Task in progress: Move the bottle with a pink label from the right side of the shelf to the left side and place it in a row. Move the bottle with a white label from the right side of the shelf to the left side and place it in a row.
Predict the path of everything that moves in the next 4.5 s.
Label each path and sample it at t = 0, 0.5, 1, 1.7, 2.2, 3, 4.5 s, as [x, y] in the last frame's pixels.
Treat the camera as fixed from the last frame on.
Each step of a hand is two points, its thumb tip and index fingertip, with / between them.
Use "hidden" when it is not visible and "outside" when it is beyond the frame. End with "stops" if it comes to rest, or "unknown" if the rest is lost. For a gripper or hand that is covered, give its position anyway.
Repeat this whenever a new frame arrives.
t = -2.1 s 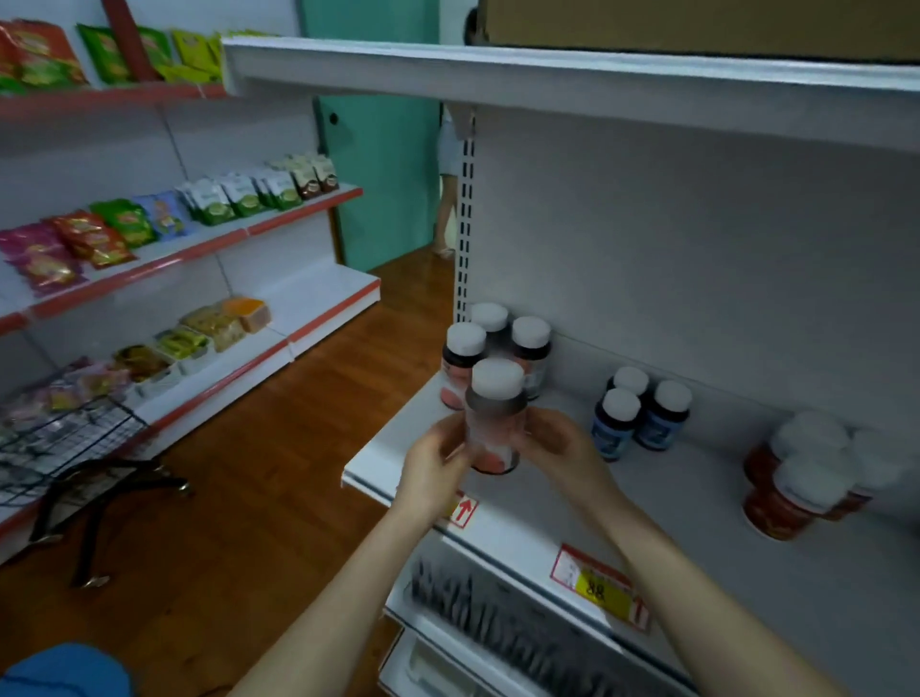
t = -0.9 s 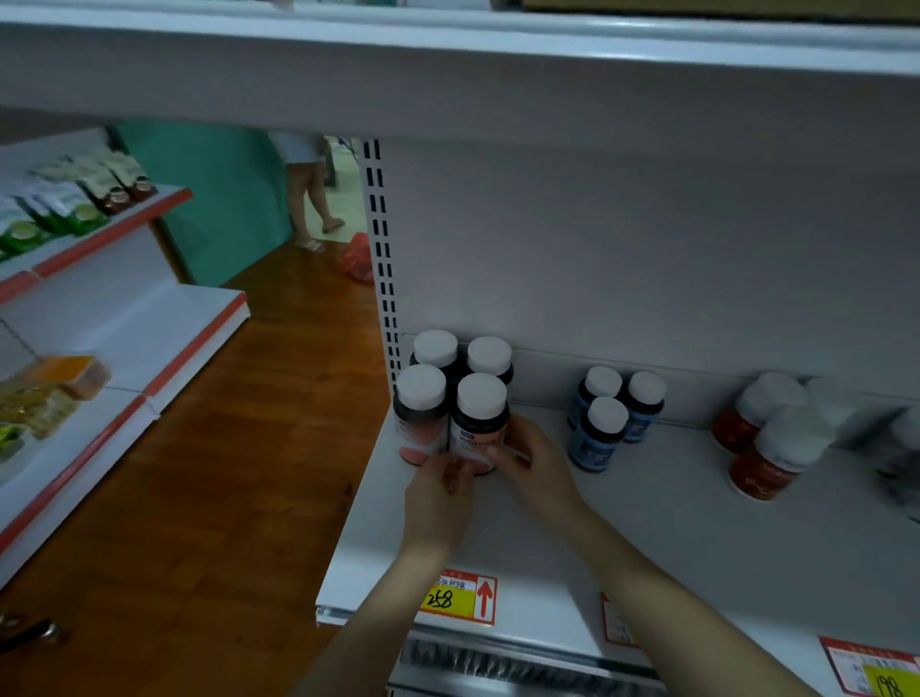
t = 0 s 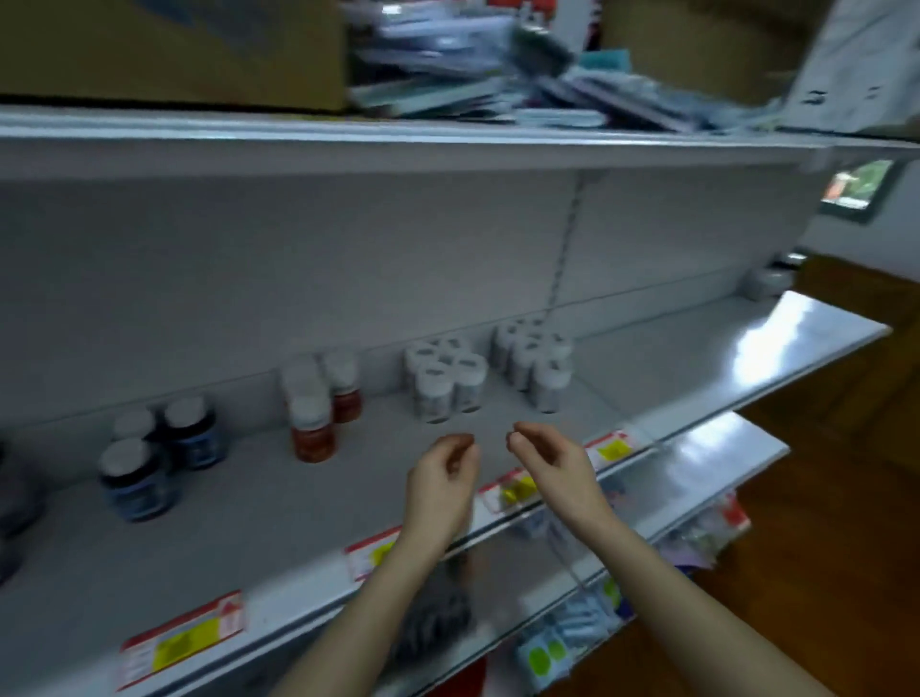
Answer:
small white bottle with white label: [762, 283] [762, 283] [762, 283] [762, 283] [762, 283] [795, 273] [709, 447]
left hand: [469, 450]/[471, 440] [725, 405]/[720, 400] [861, 345]/[856, 342] [883, 308]/[870, 305] [774, 298]/[757, 295] [793, 278]/[791, 267] [741, 464]/[717, 454]
right hand: [512, 438]/[510, 427] [765, 414]/[759, 406] [904, 359]/[900, 355] [916, 307]/[907, 304] [816, 291]/[805, 289] [798, 269]/[795, 271] [691, 426]/[692, 447]

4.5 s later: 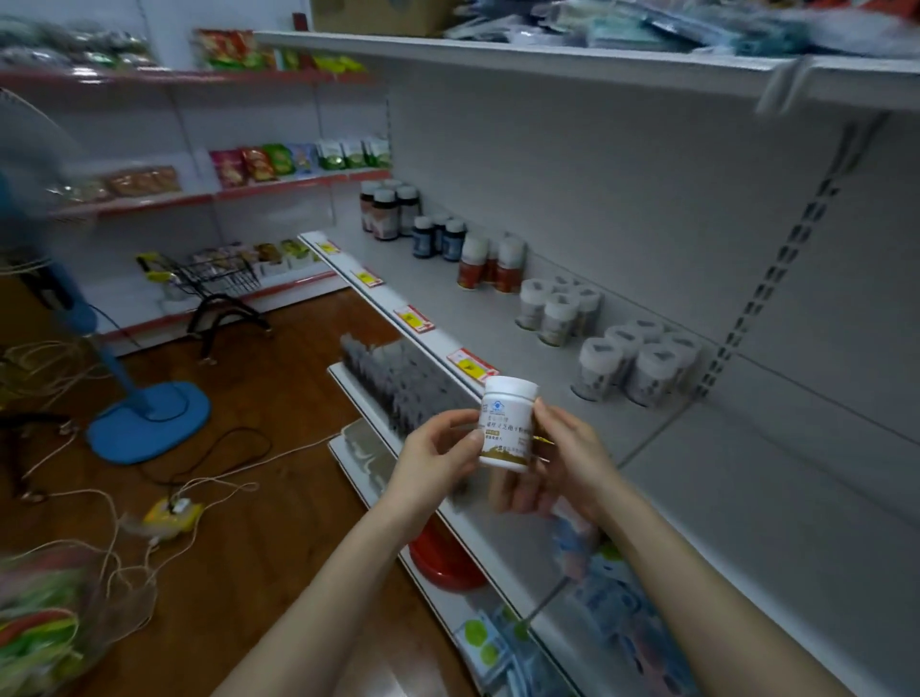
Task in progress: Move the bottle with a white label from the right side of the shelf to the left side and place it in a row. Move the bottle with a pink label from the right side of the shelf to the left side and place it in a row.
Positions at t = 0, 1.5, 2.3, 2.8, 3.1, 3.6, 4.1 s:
small white bottle with white label: [507, 423] [510, 308] stops
left hand: [483, 431]/[488, 412] [503, 319]/[513, 314] [499, 320]/[513, 311] [483, 289]/[489, 289] [549, 312]/[557, 312] outside unknown
right hand: [526, 404]/[506, 413] [519, 296]/[509, 294] [519, 297]/[510, 293] [537, 315]/[531, 317] [599, 350]/[588, 352] outside unknown

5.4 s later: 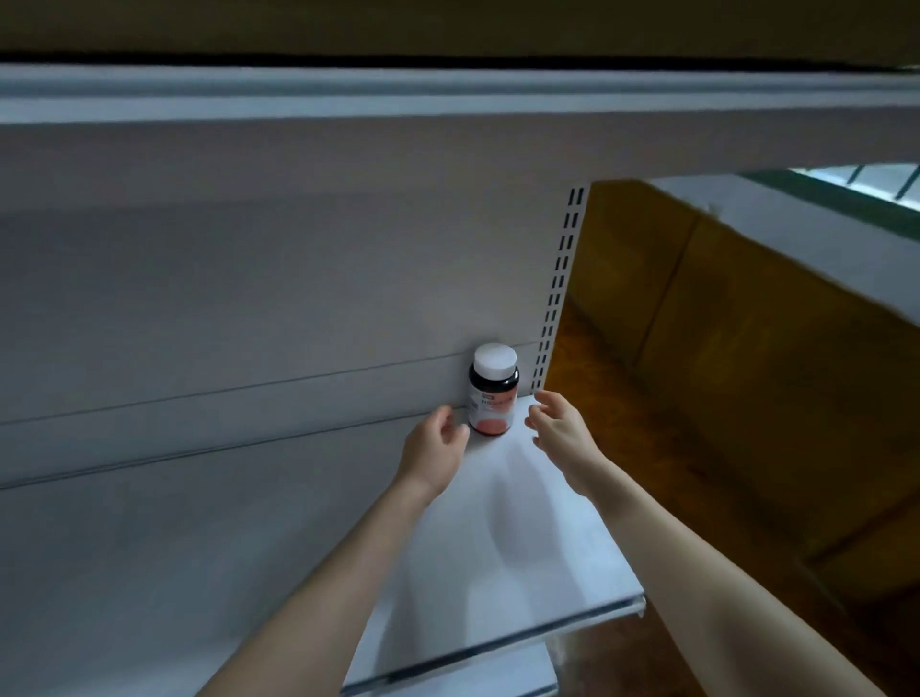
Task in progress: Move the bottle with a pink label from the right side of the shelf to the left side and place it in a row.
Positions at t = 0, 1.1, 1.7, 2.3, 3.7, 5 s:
dark bottle with pink label and white cap: [493, 389] [433, 479] outside hidden hidden outside
left hand: [464, 426]/[451, 405] [409, 492]/[408, 475] outside unknown
right hand: [535, 410]/[534, 389] [460, 473]/[453, 460] outside unknown

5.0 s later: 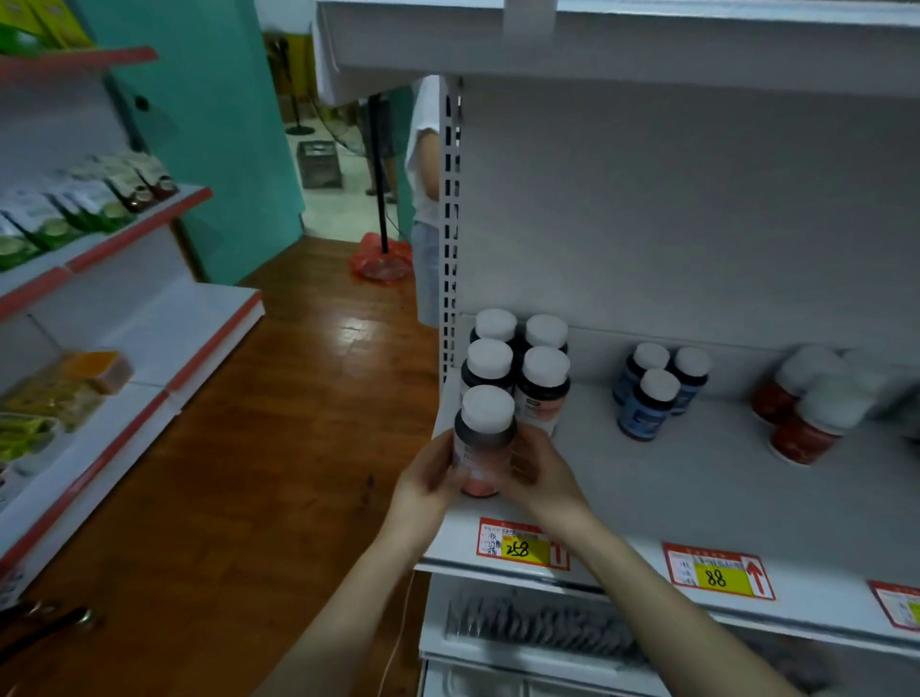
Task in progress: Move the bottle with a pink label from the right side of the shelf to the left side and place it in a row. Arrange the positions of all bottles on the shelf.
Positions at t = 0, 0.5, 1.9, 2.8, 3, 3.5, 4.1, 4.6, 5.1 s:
left hand: [471, 464]/[469, 432] [473, 453]/[471, 421] [446, 347]/[470, 355] [459, 359]/[497, 367] [463, 358]/[499, 371] [455, 302]/[468, 313] [617, 326]/[615, 312] [618, 365]/[601, 359] [628, 364]/[640, 368]
right hand: [473, 469]/[490, 425] [475, 453]/[490, 410] [583, 360]/[576, 359] [567, 343]/[529, 344] [566, 344]/[527, 345] [604, 330]/[595, 328] [790, 332]/[758, 318] [764, 370]/[745, 366] [710, 372]/[692, 368]

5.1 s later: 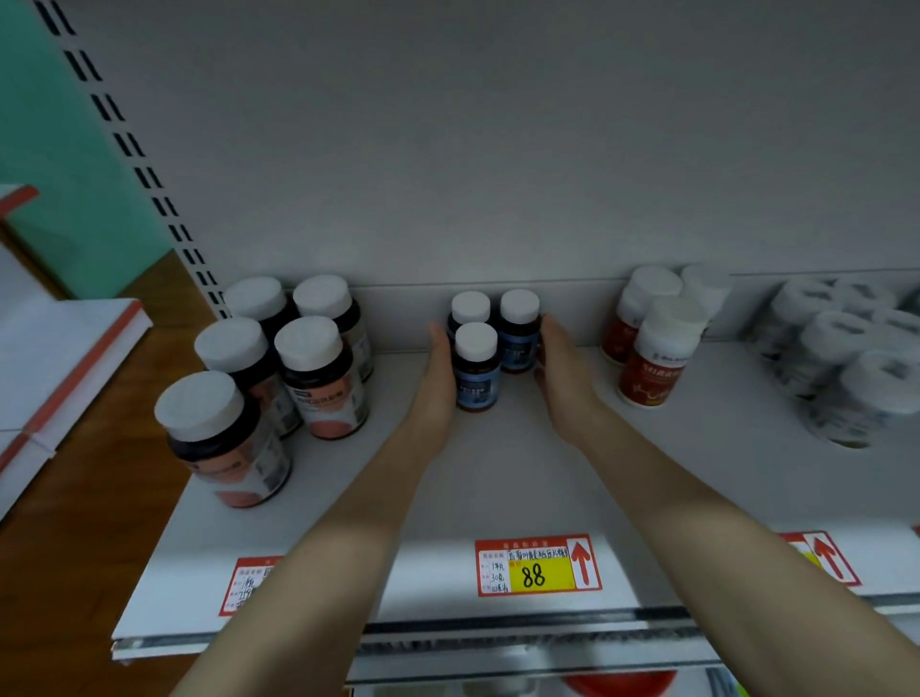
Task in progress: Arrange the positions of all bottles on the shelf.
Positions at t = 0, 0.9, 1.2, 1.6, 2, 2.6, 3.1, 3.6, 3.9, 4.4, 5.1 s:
left hand: [438, 322]/[470, 323] [453, 310]/[469, 298] [525, 268]/[541, 290] [651, 276]/[665, 277] [627, 305]/[604, 311] [625, 311]/[649, 305] [630, 311]/[645, 310] [813, 252]/[777, 236] [854, 285]/[793, 286] [827, 311]/[881, 313] [822, 311]/[856, 316]
right hand: [542, 316]/[535, 313] [579, 298]/[562, 302] [708, 229]/[662, 237] [885, 228]/[820, 242] [771, 278]/[733, 285] [728, 287]/[678, 288] [719, 294]/[680, 294] outside outside outside/[859, 295] [905, 289]/[872, 300]

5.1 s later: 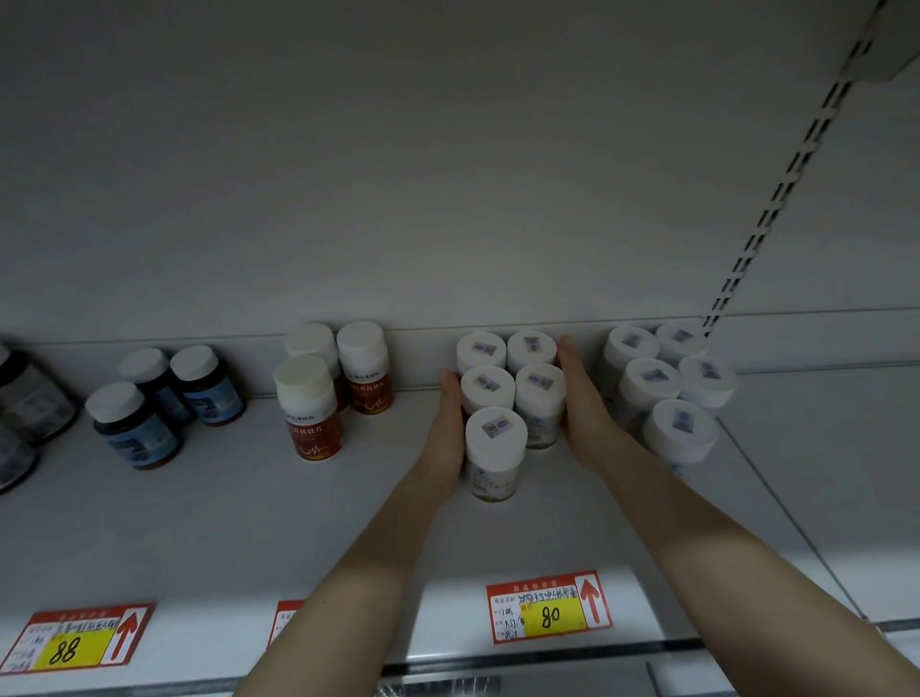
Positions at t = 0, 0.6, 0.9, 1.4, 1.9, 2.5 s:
left hand: [452, 367]/[509, 369] [457, 317]/[467, 303] [591, 281]/[608, 268] [651, 357]/[688, 356] [633, 352]/[686, 354] [626, 352]/[679, 352]
right hand: [557, 343]/[523, 355] [623, 297]/[596, 307] [802, 248]/[751, 258] [760, 329]/[728, 326] [712, 327]/[665, 338] [712, 329]/[671, 337]

